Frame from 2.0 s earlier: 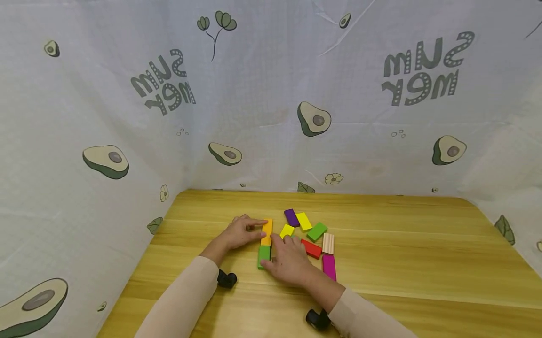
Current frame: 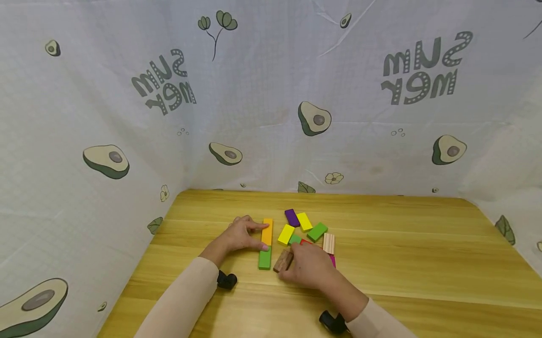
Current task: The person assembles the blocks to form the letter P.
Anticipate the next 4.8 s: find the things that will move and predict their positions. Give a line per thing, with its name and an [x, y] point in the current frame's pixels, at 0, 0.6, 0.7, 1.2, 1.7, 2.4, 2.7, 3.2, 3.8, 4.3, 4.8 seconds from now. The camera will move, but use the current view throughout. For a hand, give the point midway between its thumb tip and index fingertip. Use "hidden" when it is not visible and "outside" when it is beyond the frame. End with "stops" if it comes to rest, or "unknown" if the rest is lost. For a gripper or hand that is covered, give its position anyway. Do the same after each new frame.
dark brown wooden block: [283, 261] [276, 217] [277, 208] [269, 211] stops
dark purple block: [292, 218] hidden hidden hidden hidden hidden hidden hidden [292, 218] [284, 202] [275, 203]
right hand: [296, 268] [289, 222] [289, 213] [283, 209] [281, 209] [281, 210] [281, 210] [288, 205] [303, 220] [295, 205] [287, 203]

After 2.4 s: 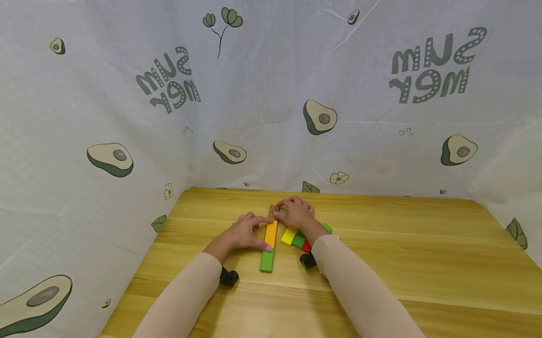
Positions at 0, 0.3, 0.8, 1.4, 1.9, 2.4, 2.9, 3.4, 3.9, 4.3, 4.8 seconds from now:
dark purple block: hidden hidden hidden [296, 218] [288, 202] [279, 203] stops
right hand: [285, 210] [285, 210] [292, 205] [307, 220] [299, 205] [291, 203] stops

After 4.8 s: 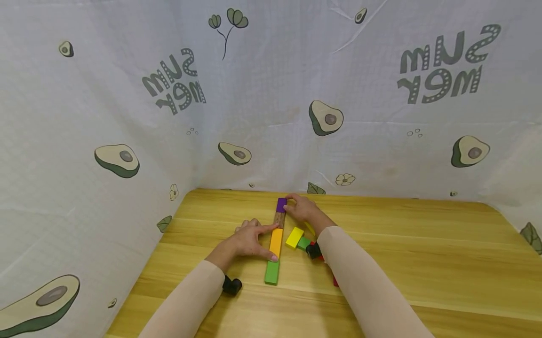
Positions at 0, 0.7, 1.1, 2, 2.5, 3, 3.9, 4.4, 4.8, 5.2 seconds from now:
yellow rectangular block: [312, 225] [312, 225] [312, 225] [312, 225] [303, 223] [271, 277] [268, 298] stops
right hand: [295, 203] [297, 202] [296, 202] [323, 227] [315, 226] [280, 281] [271, 303] [271, 304] [278, 282] [304, 231]

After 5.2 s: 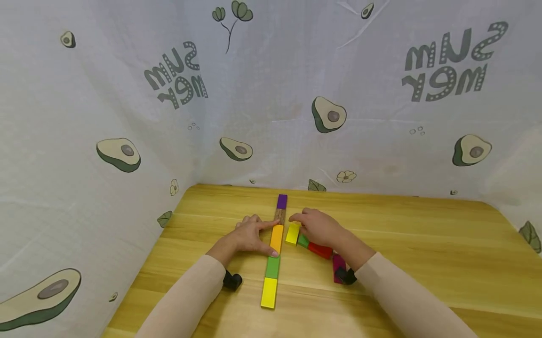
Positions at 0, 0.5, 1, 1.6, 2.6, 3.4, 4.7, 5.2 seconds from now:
yellow rectangular block: [293, 233] [297, 229] [301, 199] [298, 194] stops
green rectangular block: [329, 234] [329, 234] [329, 234] [329, 234] [329, 234] [330, 232] [315, 196] [315, 195]
right hand: [305, 228] [311, 228] [318, 203] [314, 196] [313, 193] [343, 233] [333, 198] [332, 198]

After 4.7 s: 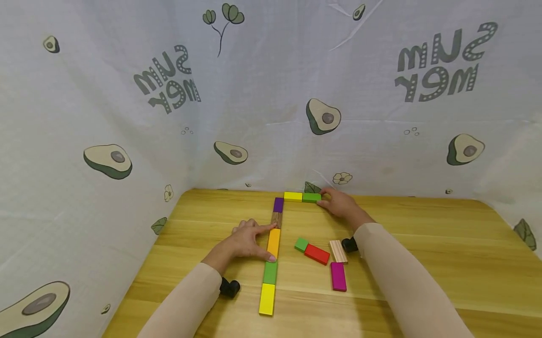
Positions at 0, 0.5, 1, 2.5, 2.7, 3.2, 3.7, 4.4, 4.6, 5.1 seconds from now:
pale striped wooden block: [338, 251] [338, 251] [338, 251] [326, 211] stops
small green square block: [302, 245] [302, 245] [302, 245] [302, 245] [302, 245] [302, 245] [302, 245] [288, 233] stops
right hand: [330, 200] [329, 200] [332, 204] [340, 213] [340, 212] [338, 211] [320, 231] [300, 237] stops

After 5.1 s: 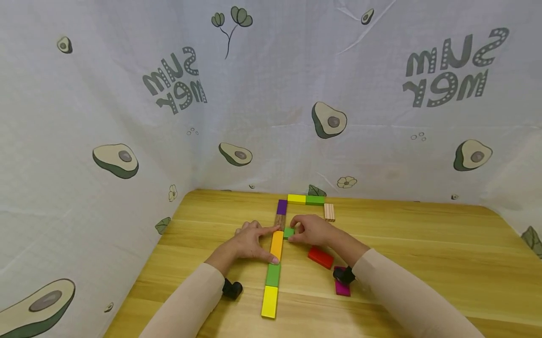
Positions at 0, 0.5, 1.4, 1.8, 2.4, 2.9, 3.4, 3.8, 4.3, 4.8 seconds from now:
red rectangular block: [321, 257] [320, 256] [309, 240] [304, 237] stops
magenta rectangular block: [342, 284] [342, 284] [342, 284] [342, 284] [342, 284] [341, 279] [338, 276] [332, 251] [326, 232] [325, 229]
right hand: [301, 237] [331, 259] [328, 246] [323, 243] [327, 242] [352, 276] [353, 285] [346, 259] [340, 238] [338, 235]

